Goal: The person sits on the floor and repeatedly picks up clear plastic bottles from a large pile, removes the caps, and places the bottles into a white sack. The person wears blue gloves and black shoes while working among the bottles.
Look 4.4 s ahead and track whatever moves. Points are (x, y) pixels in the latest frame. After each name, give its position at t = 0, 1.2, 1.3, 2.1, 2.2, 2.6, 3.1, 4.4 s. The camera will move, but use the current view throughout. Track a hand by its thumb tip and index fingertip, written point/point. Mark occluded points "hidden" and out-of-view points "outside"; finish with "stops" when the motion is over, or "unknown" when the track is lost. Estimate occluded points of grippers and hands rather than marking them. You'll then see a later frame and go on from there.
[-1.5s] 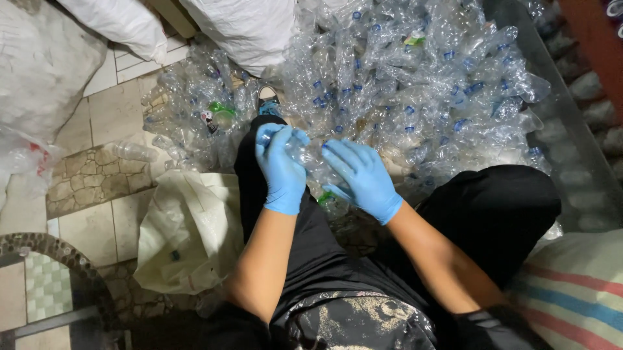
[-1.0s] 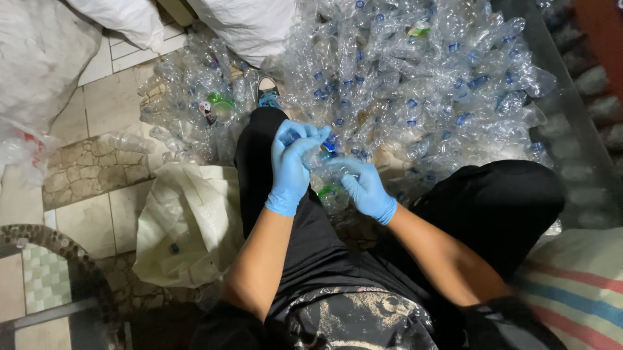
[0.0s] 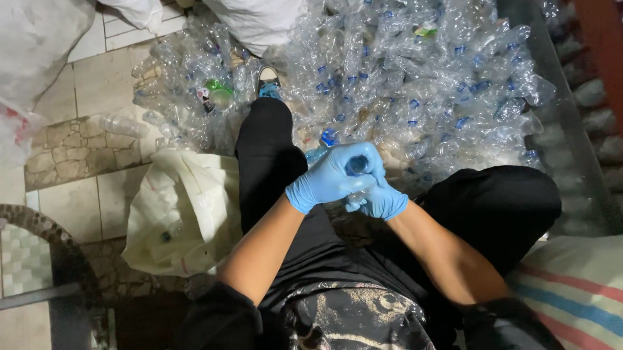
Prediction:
clear plastic bottle: (357, 182) (128, 250) (177, 239) hidden hidden hidden hidden hidden
clear plastic bottle: hidden hidden hidden hidden hidden hidden (383, 140) (377, 119)
left hand: (374, 181)/(370, 176) (92, 250)/(100, 247) (172, 230)/(150, 225) (352, 98)/(350, 78) (356, 94)/(353, 76) (361, 100)/(353, 92) (365, 114)/(359, 101) (368, 133)/(378, 106)
right hand: (348, 191)/(349, 186) (365, 163)/(363, 155) (368, 160)/(370, 160) (405, 113)/(408, 135) (397, 134)/(403, 149) (381, 149)/(395, 155) (380, 126)/(385, 133) (387, 136)/(392, 120)

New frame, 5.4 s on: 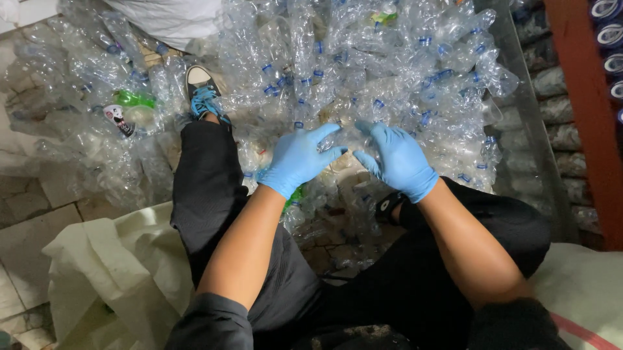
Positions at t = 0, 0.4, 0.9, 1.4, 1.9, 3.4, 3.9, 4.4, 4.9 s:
clear plastic bottle: (349, 142) (346, 142) (328, 131) (40, 327) (93, 340) hidden hidden hidden hidden
clear plastic bottle: hidden hidden hidden hidden hidden (349, 140) (346, 175) (342, 178) (349, 200)
left hand: (342, 151)/(336, 131) (339, 147)/(335, 132) (323, 141)/(319, 115) (76, 335)/(4, 339) (116, 343)/(48, 345) (331, 166)/(315, 144) (342, 205)/(330, 198) (344, 200)/(337, 171) (343, 221)/(349, 207)
right hand: (356, 154)/(359, 125) (359, 134)/(355, 146) (350, 142)/(345, 119) (350, 182)/(343, 166) (361, 192)/(355, 178) (343, 145)/(355, 148) (357, 188)/(362, 143) (352, 159)/(350, 166) (361, 201)/(376, 184)

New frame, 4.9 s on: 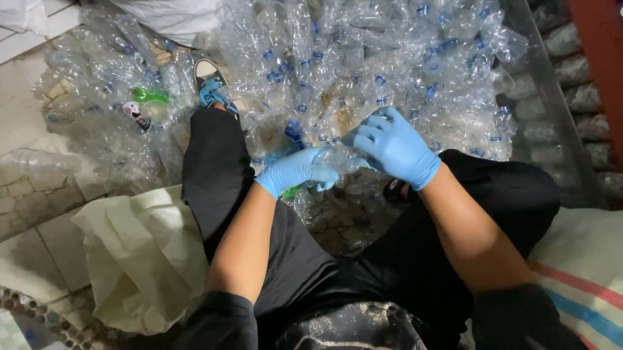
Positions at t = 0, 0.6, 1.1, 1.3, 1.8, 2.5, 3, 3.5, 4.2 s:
clear plastic bottle: (341, 158) (340, 162) (332, 152) (284, 168) (106, 295) hidden hidden hidden hidden
clear plastic bottle: hidden hidden hidden hidden hidden hidden hidden (357, 165) (334, 149)
left hand: (336, 177)/(341, 166) (338, 179)/(336, 163) (330, 166)/(323, 148) (297, 178)/(280, 153) (122, 296)/(100, 292) (197, 228)/(154, 209) (340, 155)/(334, 126) (340, 160)/(330, 141) (340, 159)/(336, 157)
right hand: (352, 159)/(364, 141) (342, 170)/(358, 162) (336, 164)/(348, 142) (336, 157)/(334, 114) (345, 166)/(344, 155) (362, 174)/(368, 164) (358, 188)/(356, 179) (356, 176)/(358, 170) (360, 146)/(345, 116)

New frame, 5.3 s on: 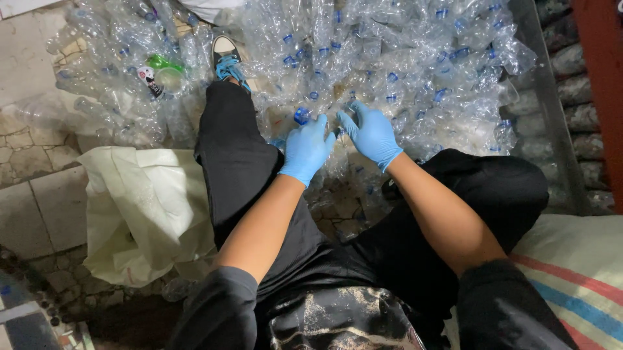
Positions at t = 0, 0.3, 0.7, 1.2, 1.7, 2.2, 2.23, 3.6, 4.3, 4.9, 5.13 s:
clear plastic bottle: (334, 119) (309, 115) (99, 218) (104, 225) hidden hidden hidden hidden hidden hidden hidden
clear plastic bottle: hidden hidden hidden hidden hidden hidden hidden (342, 190) (352, 180) (352, 218) (350, 228)
left hand: (330, 137)/(322, 123) (314, 127)/(300, 108) (132, 215)/(93, 208) (118, 240)/(92, 235) (235, 153)/(222, 130) (334, 129)/(327, 120) (336, 128)/(329, 119) (344, 200)/(364, 181) (342, 197)/(343, 167) (357, 239)/(365, 230) (352, 242)/(362, 238)
right hand: (339, 115)/(347, 110) (335, 122)/(338, 89) (337, 164)/(334, 153) (350, 169)/(350, 160) (358, 172)/(362, 167) (387, 109)/(397, 102) (391, 105)/(402, 99) (380, 159)/(366, 141) (366, 172)/(376, 152) (367, 205)/(347, 178) (358, 205)/(350, 181)

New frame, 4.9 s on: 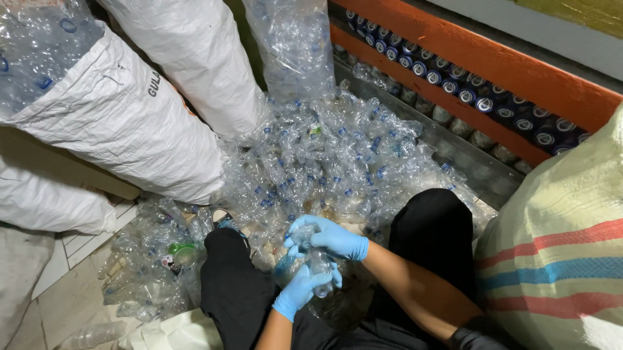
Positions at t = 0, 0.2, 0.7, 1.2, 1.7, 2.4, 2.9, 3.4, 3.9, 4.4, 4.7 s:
clear plastic bottle: (314, 259) (315, 265) (319, 234) (313, 252) (314, 259) (317, 232) (316, 249) (305, 253) (129, 338) outside hidden
left hand: (329, 274)/(336, 267) (326, 278)/(335, 273) (316, 265)/(308, 228) (329, 270)/(327, 276) (320, 263)/(328, 268) (330, 257)/(319, 252) (328, 256)/(328, 266) (321, 262)/(316, 274) outside outside outside
right hand: (314, 242)/(291, 230) (306, 244)/(292, 230) (323, 213)/(327, 196) (315, 239)/(297, 225) (313, 247)/(294, 237) (322, 204)/(329, 209) (312, 234)/(315, 222) (304, 239)/(306, 233) (307, 225)/(293, 220) (304, 222)/(298, 222) (300, 212)/(293, 213)

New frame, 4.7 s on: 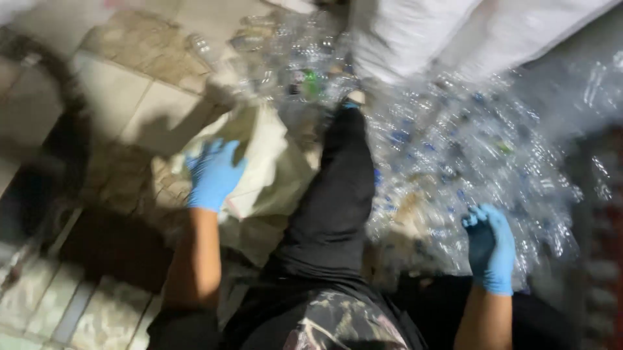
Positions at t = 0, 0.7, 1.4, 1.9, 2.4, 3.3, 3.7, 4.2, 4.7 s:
clear plastic bottle with blue neck ring: hidden hidden hidden (527, 149) (510, 181) (519, 165) (496, 174) (499, 163) (313, 87)
left hand: (245, 161)/(235, 143) (499, 160)/(501, 142) (482, 194)/(485, 176) (543, 148)/(518, 112) (545, 146)/(541, 137) (545, 136)/(544, 132) (549, 163)/(546, 158) (552, 166)/(547, 155) (328, 79)/(321, 58)
right hand: (492, 216)/(484, 207) (589, 206)/(585, 198) (502, 146)/(508, 138) (531, 163)/(534, 158) (508, 213)/(487, 187) (520, 200)/(523, 178) (458, 217)/(458, 198) (465, 183)/(474, 175) (447, 195)/(446, 186)

